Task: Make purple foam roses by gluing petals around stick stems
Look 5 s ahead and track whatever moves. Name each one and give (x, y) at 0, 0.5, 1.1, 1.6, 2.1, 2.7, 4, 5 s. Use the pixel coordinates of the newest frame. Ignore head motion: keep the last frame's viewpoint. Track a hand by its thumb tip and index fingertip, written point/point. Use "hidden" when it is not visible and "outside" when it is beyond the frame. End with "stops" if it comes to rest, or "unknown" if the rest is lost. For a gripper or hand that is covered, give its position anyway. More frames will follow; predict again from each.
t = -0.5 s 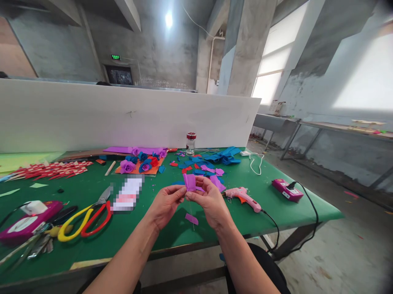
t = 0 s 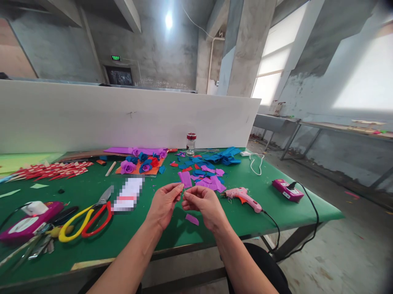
purple foam rose bud on stick stem: (185, 180) (186, 180) (184, 179) (183, 180) (182, 181) (185, 179) (181, 181) (203, 177)
left hand: (186, 186)/(184, 186) (187, 186)/(185, 188) (187, 186)/(184, 186) (187, 186)/(184, 188) (187, 187)/(183, 191) (185, 185)/(185, 188) (188, 188)/(183, 193) (198, 197)/(195, 186)
right hand: (184, 193)/(186, 196) (183, 193)/(186, 196) (185, 193)/(185, 195) (184, 193)/(184, 197) (184, 195)/(184, 198) (186, 193)/(186, 196) (185, 196)/(184, 199) (199, 184)/(199, 184)

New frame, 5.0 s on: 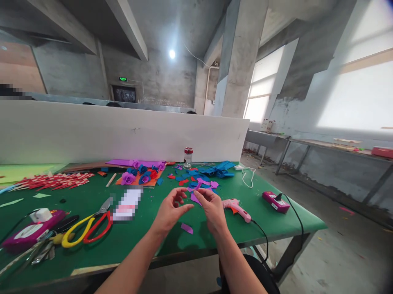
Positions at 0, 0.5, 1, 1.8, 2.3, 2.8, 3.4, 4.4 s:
purple foam rose bud on stick stem: (198, 186) (192, 186) (197, 191) (192, 189) (193, 189) (190, 188) (200, 187) (212, 187)
left hand: (193, 203)/(190, 195) (192, 202)/(193, 205) (194, 205)/(197, 203) (194, 205)/(196, 213) (195, 207)/(197, 209) (193, 205)/(194, 205) (189, 200)/(192, 198) (194, 219)/(186, 223)
right hand: (194, 192)/(194, 193) (192, 193)/(188, 193) (192, 198)/(191, 200) (193, 200)/(191, 194) (191, 196)/(191, 198) (199, 190)/(195, 197) (197, 193)/(196, 196) (209, 192)/(206, 196)

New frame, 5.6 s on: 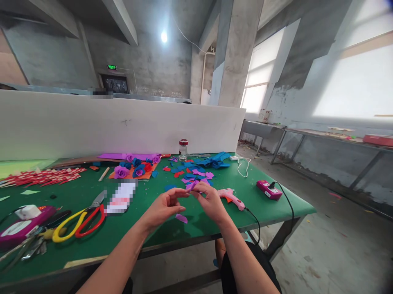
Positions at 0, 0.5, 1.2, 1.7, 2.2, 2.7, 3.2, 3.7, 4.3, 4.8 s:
purple foam rose bud on stick stem: (192, 186) (179, 183) (181, 197) (182, 195) (182, 194) (183, 195) (183, 195) (184, 192) (173, 181) (179, 180)
left hand: (186, 206)/(188, 195) (184, 195)/(181, 198) (183, 196)/(183, 198) (184, 198)/(184, 201) (185, 198)/(185, 200) (186, 199)/(186, 200) (187, 198)/(186, 199) (187, 198)/(185, 200) (179, 189)/(177, 192) (183, 189)/(181, 191)
right hand: (192, 191)/(187, 194) (186, 190)/(185, 189) (182, 196)/(177, 197) (181, 194)/(181, 194) (183, 194)/(181, 195) (184, 193)/(182, 196) (183, 194)/(183, 197) (183, 194)/(184, 195) (197, 185)/(195, 186) (221, 188)/(219, 188)

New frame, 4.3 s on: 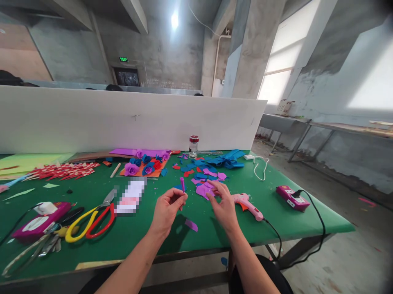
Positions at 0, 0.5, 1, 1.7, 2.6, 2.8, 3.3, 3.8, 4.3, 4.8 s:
purple foam rose bud on stick stem: (183, 185) (190, 184) (186, 180) (188, 178) (190, 189) (189, 189) (188, 189) stops
bunch of purple foam petals: (204, 190) (204, 190) (204, 190) (204, 190) (204, 190) (204, 190) (204, 190) (207, 186) (211, 182) (207, 185)
right hand: (210, 191)/(207, 192) (238, 196)/(235, 194) (272, 197)/(273, 199) (224, 179)/(226, 183) (219, 180)/(217, 179) (217, 178)/(217, 176) (215, 168)/(217, 169) (206, 186)/(205, 184) (220, 171)/(219, 174) (211, 177)/(211, 175)

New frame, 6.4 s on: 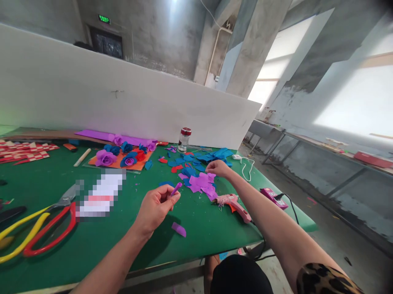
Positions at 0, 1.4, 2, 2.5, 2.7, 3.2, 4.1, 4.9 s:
purple foam rose bud on stick stem: (176, 189) (177, 190) (175, 189) (185, 198) (180, 197) (176, 191) (191, 196) (188, 197)
purple foam petal: hidden hidden (198, 167) (191, 209) (188, 207) (188, 208) (187, 210) (184, 212)
left hand: (181, 194)/(178, 200) (182, 196)/(178, 201) (181, 196)/(177, 200) (189, 209)/(188, 205) (188, 204)/(182, 207) (189, 201)/(186, 200) (186, 204)/(184, 209) (184, 207)/(181, 212)
right hand: (206, 172)/(206, 173) (194, 183)/(193, 182) (200, 169)/(200, 170) (192, 212)/(190, 212) (189, 203)/(186, 206) (184, 212)/(186, 213) (251, 207)/(250, 213) (243, 207)/(243, 209)

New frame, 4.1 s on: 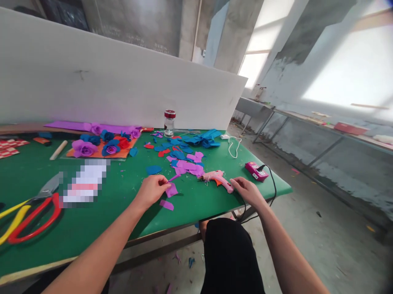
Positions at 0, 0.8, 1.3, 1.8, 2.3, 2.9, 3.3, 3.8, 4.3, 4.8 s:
pink hot glue gun: (218, 178) (217, 175) (196, 179) (187, 186) (181, 187) stops
right hand: (231, 180)/(231, 185) (224, 181)/(225, 183) (201, 186)/(204, 190) (194, 195)/(191, 189) (190, 197)/(188, 194) (189, 197)/(187, 194) (188, 197)/(186, 193) (188, 197)/(186, 195) (188, 196)/(188, 195) (189, 196)/(188, 192)

